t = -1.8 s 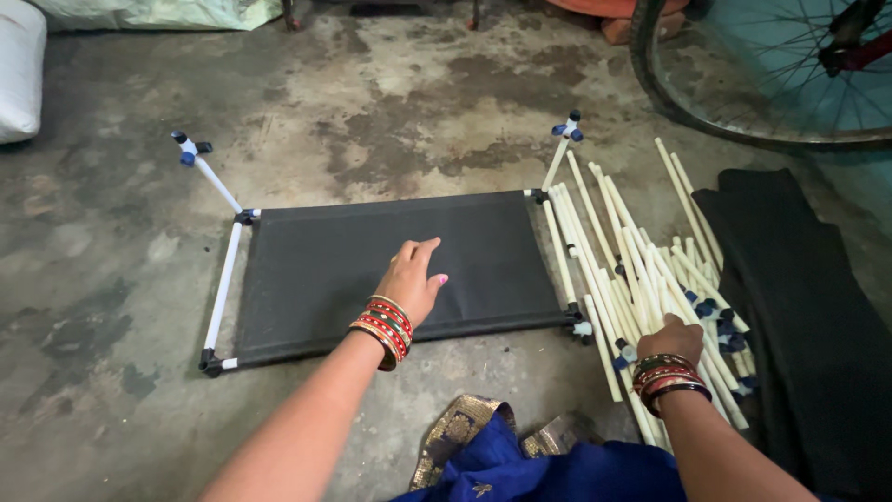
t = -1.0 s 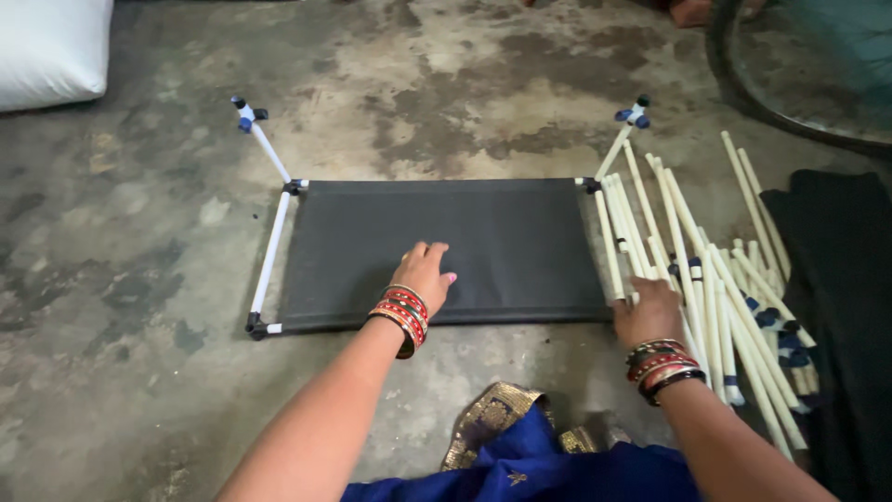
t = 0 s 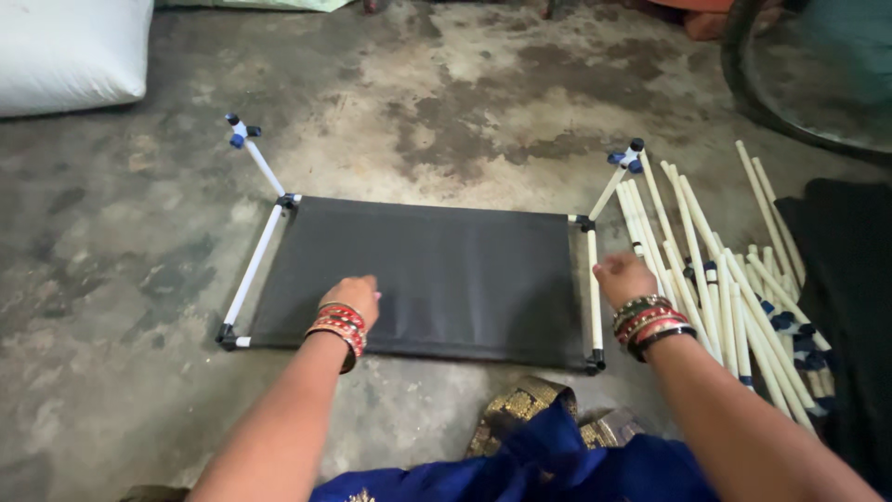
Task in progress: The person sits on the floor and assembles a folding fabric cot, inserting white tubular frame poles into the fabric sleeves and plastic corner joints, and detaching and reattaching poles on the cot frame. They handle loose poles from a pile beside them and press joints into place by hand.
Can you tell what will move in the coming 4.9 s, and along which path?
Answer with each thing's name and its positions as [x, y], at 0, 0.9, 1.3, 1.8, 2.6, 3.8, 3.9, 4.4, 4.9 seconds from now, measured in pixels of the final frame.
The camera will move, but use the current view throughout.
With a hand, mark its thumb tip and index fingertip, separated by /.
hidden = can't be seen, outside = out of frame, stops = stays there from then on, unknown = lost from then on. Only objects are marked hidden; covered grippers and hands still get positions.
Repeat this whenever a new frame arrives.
short white pole: [608, 192] [600, 188] [604, 184] [597, 183] [596, 184] [601, 232] [605, 242] [624, 262] [570, 252]
blue and white plastic joint: [629, 158] [626, 157] [626, 154] [619, 150] [620, 151] [658, 233] [674, 251] [714, 269] [731, 309]
left hand: [376, 293]/[370, 292] [538, 227]/[545, 201] [555, 240]/[549, 201] [544, 249]/[542, 205] [541, 252]/[541, 208] [571, 233]/[586, 230] [587, 240]/[601, 235] [611, 234]/[597, 247] [528, 231]/[526, 260]
right hand: [595, 268]/[610, 261] [601, 177]/[605, 177] [607, 159]/[609, 168] [596, 149]/[590, 174] [598, 147]/[591, 172] [671, 221]/[653, 244] [680, 226]/[667, 240] [707, 263]/[708, 251] [724, 305]/[725, 295]

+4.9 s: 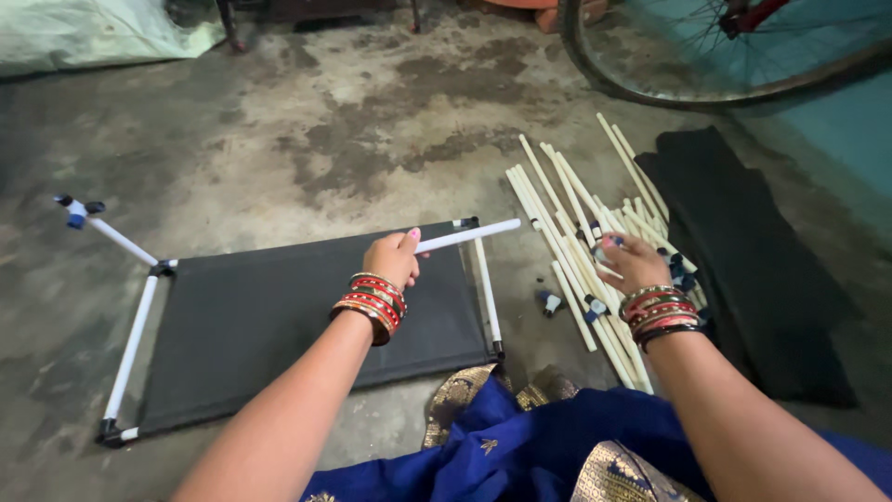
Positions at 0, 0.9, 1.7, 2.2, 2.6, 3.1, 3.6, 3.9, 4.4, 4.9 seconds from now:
short white pole: [460, 237] [485, 259] [619, 274] hidden hidden hidden hidden hidden hidden hidden
blue and white plastic joint: [609, 250] [553, 273] [553, 273] [553, 273] [553, 273] [553, 273] hidden hidden hidden hidden
white pole with blue and black joint: [109, 231] [109, 231] [109, 231] [109, 231] [109, 231] [109, 231] [109, 231] [162, 230] [162, 224] [164, 222]
left hand: [417, 228]/[425, 255] [455, 251]/[464, 252] [441, 252]/[445, 250] [433, 254]/[437, 253] [384, 242]/[384, 240] [210, 284]/[191, 277] [162, 283]/[146, 289] [191, 257]/[182, 239] [187, 247]/[184, 240] [181, 236]/[172, 229]
right hand: [605, 248]/[607, 239] [560, 265]/[550, 253] [602, 293]/[618, 290] [599, 277]/[611, 273] [581, 268]/[598, 258] [412, 254]/[410, 232] [319, 256]/[310, 224] [318, 259]/[314, 220] stops

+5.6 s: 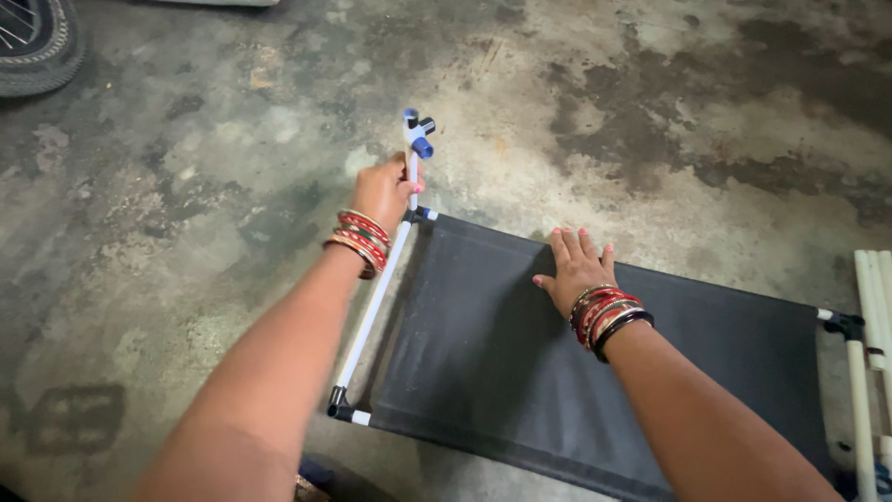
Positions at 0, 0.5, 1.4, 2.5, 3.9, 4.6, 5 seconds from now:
white pole with blue and black joint: [414, 162] [410, 161] [410, 159] [409, 161] [414, 143] [432, 151] [443, 158]
left hand: [413, 183]/[414, 172] [415, 186]/[418, 169] [418, 185]/[429, 173] [413, 186]/[409, 176] [416, 205]/[410, 193] [433, 226]/[427, 193] [428, 220]/[429, 190]
right hand: [536, 278]/[558, 228] [536, 276]/[557, 228] [535, 277]/[556, 229] [534, 278]/[556, 230] [411, 185]/[443, 148] [419, 119]/[438, 150] [450, 104]/[449, 143]

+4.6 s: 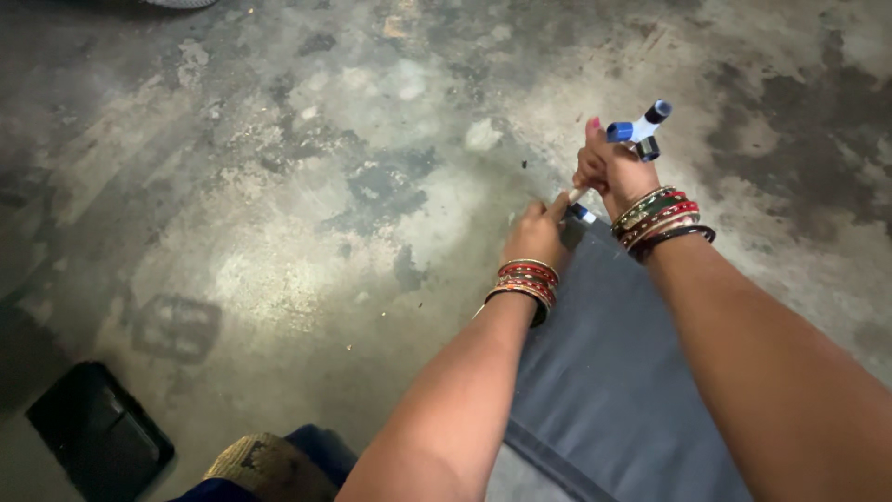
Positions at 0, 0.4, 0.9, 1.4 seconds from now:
left hand: [561, 232]/[564, 195] [554, 223]/[564, 193] [556, 211]/[557, 196] [555, 228]/[562, 193]
right hand: [590, 116]/[597, 154] [625, 108]/[610, 149] [621, 117]/[599, 148] [593, 114]/[591, 154]

